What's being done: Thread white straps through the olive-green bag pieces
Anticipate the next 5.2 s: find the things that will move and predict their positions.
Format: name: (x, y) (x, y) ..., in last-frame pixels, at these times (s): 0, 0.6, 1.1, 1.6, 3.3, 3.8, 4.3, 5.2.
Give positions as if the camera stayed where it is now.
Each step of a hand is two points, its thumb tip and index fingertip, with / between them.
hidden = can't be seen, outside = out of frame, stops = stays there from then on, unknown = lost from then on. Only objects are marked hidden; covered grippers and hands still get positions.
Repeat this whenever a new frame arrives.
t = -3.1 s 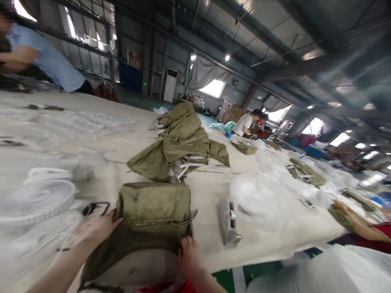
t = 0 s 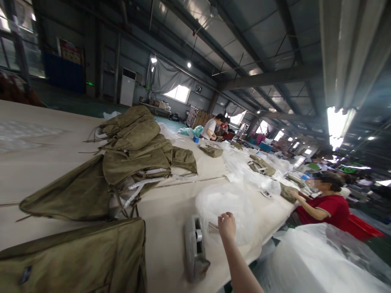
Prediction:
olive-green bag: (82, 265) (82, 265) (82, 265) outside hidden hidden (68, 281) outside

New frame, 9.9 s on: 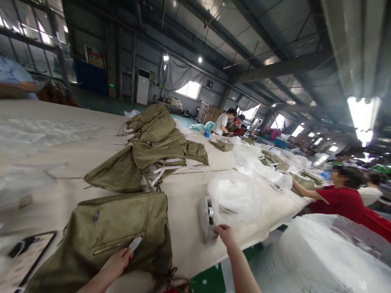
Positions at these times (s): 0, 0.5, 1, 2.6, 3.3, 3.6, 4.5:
white strap: (133, 247) (115, 269) outside outside (126, 267) (129, 261) outside

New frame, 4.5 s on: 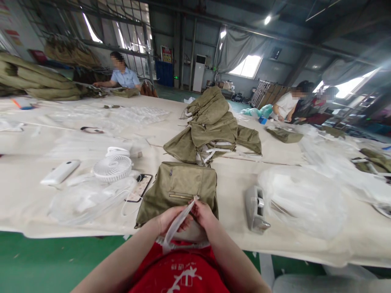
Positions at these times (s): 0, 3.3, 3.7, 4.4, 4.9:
olive-green bag: (183, 191) (183, 181) stops
white strap: (178, 221) (194, 207) stops
white strap: hidden (182, 217) (175, 217) (164, 235) (169, 233)
right hand: (194, 197)/(191, 203) (194, 227)/(189, 227) (205, 230)/(205, 233) (204, 210)/(203, 212) (200, 213)/(201, 218)

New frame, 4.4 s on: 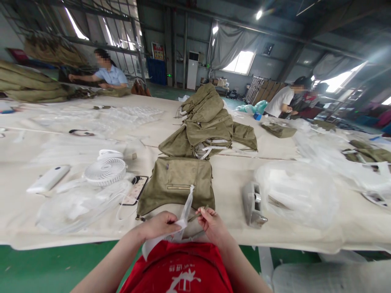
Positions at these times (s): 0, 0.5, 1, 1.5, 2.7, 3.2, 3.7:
white strap: (162, 237) (166, 235) (163, 239) (161, 245) (186, 229) (191, 229) (190, 227)
left hand: (182, 228)/(175, 237) (187, 228)/(180, 232) (183, 234)/(177, 235) (178, 230)/(167, 239) (199, 216)/(194, 224) (202, 212)/(199, 220) (202, 212)/(201, 222)
right hand: (202, 210)/(201, 211) (197, 213)/(199, 218) (204, 208)/(202, 217) (191, 222)/(192, 229) (212, 218)/(209, 213) (207, 220)/(205, 223) (203, 216)/(203, 225)

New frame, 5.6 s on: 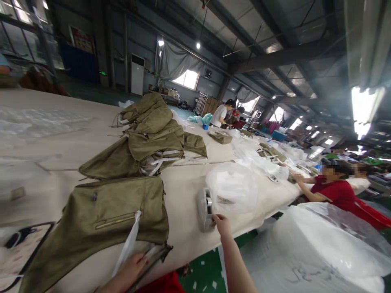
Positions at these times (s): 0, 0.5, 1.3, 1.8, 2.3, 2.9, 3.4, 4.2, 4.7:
white strap: (144, 266) (141, 269) (134, 280) (139, 274) (131, 285) (126, 291) outside outside (133, 285)
right hand: (214, 215)/(212, 218) (213, 226)/(211, 232) (174, 242)/(171, 250) (152, 261)/(151, 271) (148, 265)/(148, 274) (150, 263)/(150, 268) (152, 243)/(152, 263) (144, 258)/(143, 272) (151, 246)/(150, 264)

